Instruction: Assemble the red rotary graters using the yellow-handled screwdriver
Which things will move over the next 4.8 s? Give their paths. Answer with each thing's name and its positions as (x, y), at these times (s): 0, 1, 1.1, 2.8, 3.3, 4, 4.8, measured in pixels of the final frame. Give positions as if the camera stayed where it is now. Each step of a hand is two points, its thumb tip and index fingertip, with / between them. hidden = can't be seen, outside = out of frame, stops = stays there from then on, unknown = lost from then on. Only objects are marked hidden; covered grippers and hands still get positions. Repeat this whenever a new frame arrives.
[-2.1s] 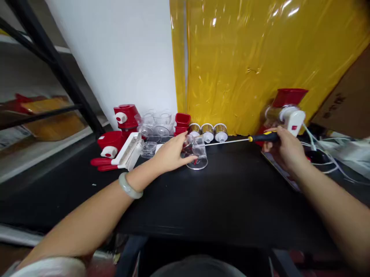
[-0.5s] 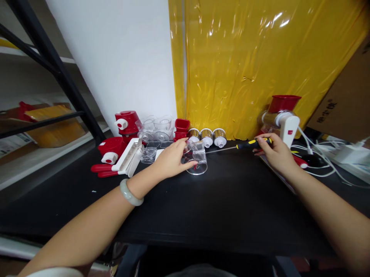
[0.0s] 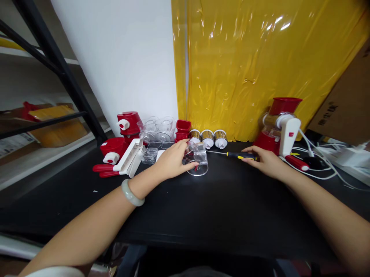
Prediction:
black and yellow screwdriver: (229, 154) (228, 160) (228, 160) hidden (243, 165) stops
clear plastic grater housing: (195, 158) (195, 158) (195, 158) (187, 162) (226, 122) (218, 133) (223, 146)
red grater base: (129, 123) (129, 123) (129, 123) hidden (165, 121) (219, 173) (217, 171)
right hand: (242, 159)/(242, 153) (241, 166)/(237, 160) (241, 166)/(238, 159) (183, 169)/(173, 150) (237, 109)/(220, 97) (232, 119)/(208, 112) (229, 106)/(210, 105)

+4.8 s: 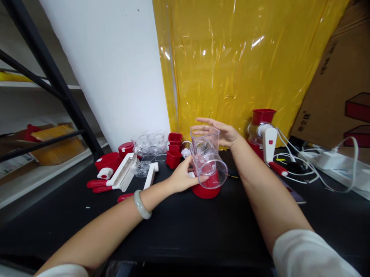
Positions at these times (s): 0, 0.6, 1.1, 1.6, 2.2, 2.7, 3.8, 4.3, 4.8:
clear plastic grater housing: (207, 158) (206, 159) (173, 138) (162, 143) (179, 136) (175, 145) (174, 151) stops
left hand: (208, 178)/(203, 157) (207, 176)/(203, 156) (177, 144)/(188, 147) (162, 144)/(182, 146) (179, 162)/(172, 139) (179, 162)/(166, 137) (182, 166)/(167, 139) stops
right hand: (207, 123)/(194, 121) (198, 134)/(187, 118) (200, 140)/(196, 133) (171, 165)/(165, 133) (178, 130)/(188, 125) (174, 133)/(181, 135) (200, 166)/(201, 162) (201, 166)/(202, 163) (204, 164)/(204, 161)

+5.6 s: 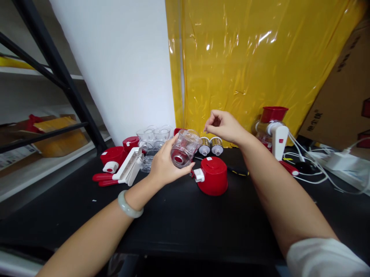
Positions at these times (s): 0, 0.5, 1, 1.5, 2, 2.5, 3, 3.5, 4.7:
left hand: (191, 163)/(178, 135) (191, 162)/(177, 136) (191, 163)/(178, 137) (191, 163)/(178, 138) (190, 162)/(178, 138) (190, 160)/(176, 139) (190, 160)/(176, 138) (190, 160)/(174, 139) (187, 156)/(169, 138)
right hand: (206, 130)/(210, 127) (198, 129)/(204, 126) (195, 130)/(201, 128) (193, 132)/(196, 131) (192, 135)/(191, 135) (190, 133)/(192, 132) (187, 135)/(190, 135) (186, 135)/(191, 136) (188, 140)/(175, 125)

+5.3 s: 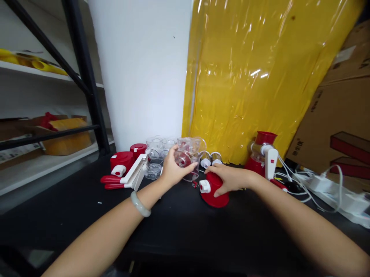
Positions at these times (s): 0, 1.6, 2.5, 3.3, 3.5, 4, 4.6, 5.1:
black and yellow screwdriver: hidden (223, 179) (259, 150) (250, 160) (251, 160) (249, 162) (240, 161) (237, 162)
clear plastic grater housing: (187, 154) (196, 166) (188, 157) (199, 169) (200, 170) (202, 172) (195, 170) (194, 172)
red grater base: (214, 190) (239, 166) stops
left hand: (195, 164)/(180, 147) (197, 179)/(193, 161) (189, 157)/(182, 145) (198, 175)/(196, 155) (198, 176)/(194, 155) (200, 179)/(197, 161) (194, 174)/(193, 158) (194, 174)/(193, 160)
right hand: (215, 196)/(206, 173) (228, 185)/(231, 178) (280, 140)/(282, 149) (270, 147)/(270, 154) (270, 147)/(270, 154) (266, 148)/(268, 156) (266, 149)/(258, 155) (256, 155)/(252, 155)

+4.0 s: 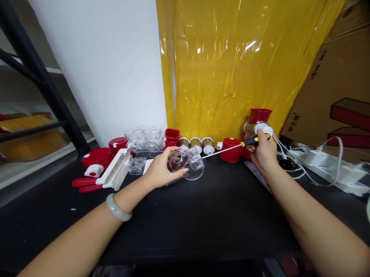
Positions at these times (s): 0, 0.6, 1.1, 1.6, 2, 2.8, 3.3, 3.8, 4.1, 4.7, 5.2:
black and yellow screwdriver: (240, 145) (231, 145) (227, 147) stops
clear plastic grater housing: (187, 162) (179, 162) (179, 164) stops
left hand: (185, 171)/(181, 151) (178, 166)/(177, 148) stops
right hand: (258, 127)/(260, 137) (258, 129)/(249, 137) (248, 137)/(243, 138) (247, 134)/(244, 143) (246, 136)/(241, 141) (249, 137)/(242, 140) (245, 135)/(244, 140) (248, 137)/(242, 140) (249, 134)/(243, 141) (246, 134)/(243, 141) (246, 137)/(242, 140)

